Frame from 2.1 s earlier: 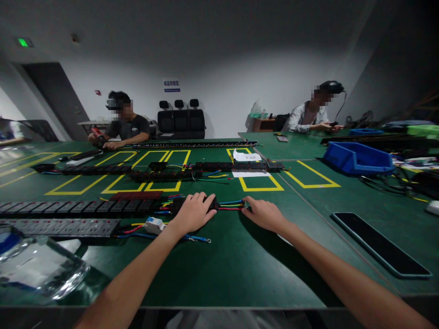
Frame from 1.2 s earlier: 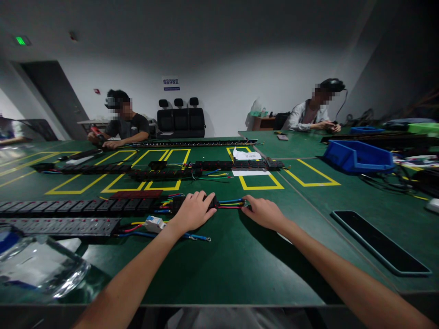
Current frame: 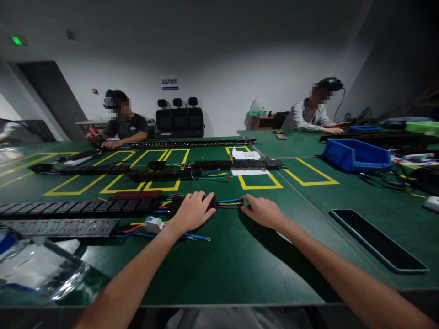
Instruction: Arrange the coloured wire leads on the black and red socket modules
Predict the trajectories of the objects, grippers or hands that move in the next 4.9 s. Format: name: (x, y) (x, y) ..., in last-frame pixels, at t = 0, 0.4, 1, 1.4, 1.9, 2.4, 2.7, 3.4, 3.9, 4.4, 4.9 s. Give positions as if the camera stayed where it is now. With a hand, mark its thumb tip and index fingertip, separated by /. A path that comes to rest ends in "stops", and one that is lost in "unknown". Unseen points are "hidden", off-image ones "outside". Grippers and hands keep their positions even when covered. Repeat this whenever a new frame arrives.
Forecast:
black socket module with coloured wire leads: (204, 203) (204, 202) (204, 202) (204, 202) (204, 202) (203, 203) (204, 203) (206, 199) (203, 191) stops
left hand: (215, 209)/(214, 194) (215, 209)/(214, 194) (215, 209)/(214, 194) (215, 209)/(214, 194) (215, 209)/(214, 194) (213, 213)/(214, 194) (212, 213)/(214, 194) (211, 207)/(216, 189) (208, 199)/(211, 181) stops
right hand: (243, 206)/(243, 199) (243, 206)/(243, 200) (243, 206)/(243, 200) (243, 207)/(243, 199) (243, 206)/(243, 200) (245, 202)/(247, 201) (245, 197)/(247, 200) (249, 189)/(253, 195) (254, 181)/(252, 189) (251, 186)/(248, 188) (257, 183)/(257, 186)

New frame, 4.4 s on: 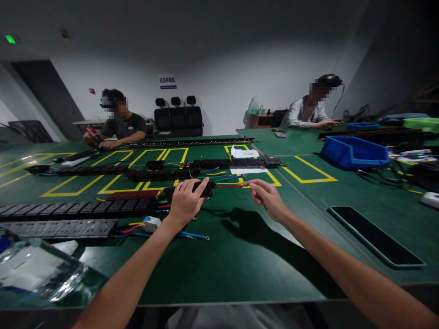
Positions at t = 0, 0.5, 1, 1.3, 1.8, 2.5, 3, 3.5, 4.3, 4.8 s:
left hand: (204, 196)/(207, 178) (204, 197)/(207, 179) (205, 201)/(210, 183) (206, 201)/(211, 183) (205, 201)/(212, 184) (205, 201)/(211, 184) (206, 202)/(212, 185) stops
right hand: (249, 184)/(246, 187) (256, 181)/(256, 184) (254, 182)/(255, 186) (253, 183)/(253, 186) (253, 184)/(252, 188) (251, 185)/(251, 190) (251, 184)/(251, 190) (252, 183)/(251, 188) (251, 184)/(251, 189) (251, 184)/(250, 185)

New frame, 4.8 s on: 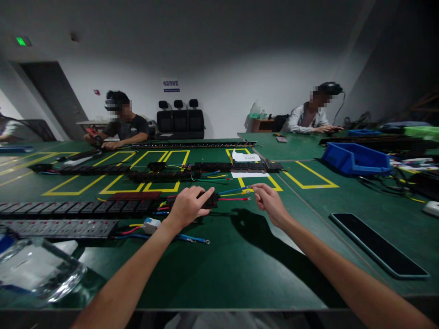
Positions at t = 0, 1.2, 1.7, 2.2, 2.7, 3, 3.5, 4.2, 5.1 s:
left hand: (207, 209)/(212, 189) (209, 211)/(214, 192) (210, 213)/(216, 194) (210, 213)/(216, 194) (210, 212)/(216, 193) (210, 213)/(216, 194) (212, 215)/(219, 196) (212, 214)/(219, 196) (209, 213)/(215, 193)
right hand: (252, 188)/(251, 189) (251, 190)/(251, 195) (251, 192)/(253, 197) (251, 192)/(255, 196) (252, 190)/(255, 194) (253, 190)/(255, 194) (254, 190)/(259, 195) (253, 190)/(257, 196) (252, 190)/(255, 195)

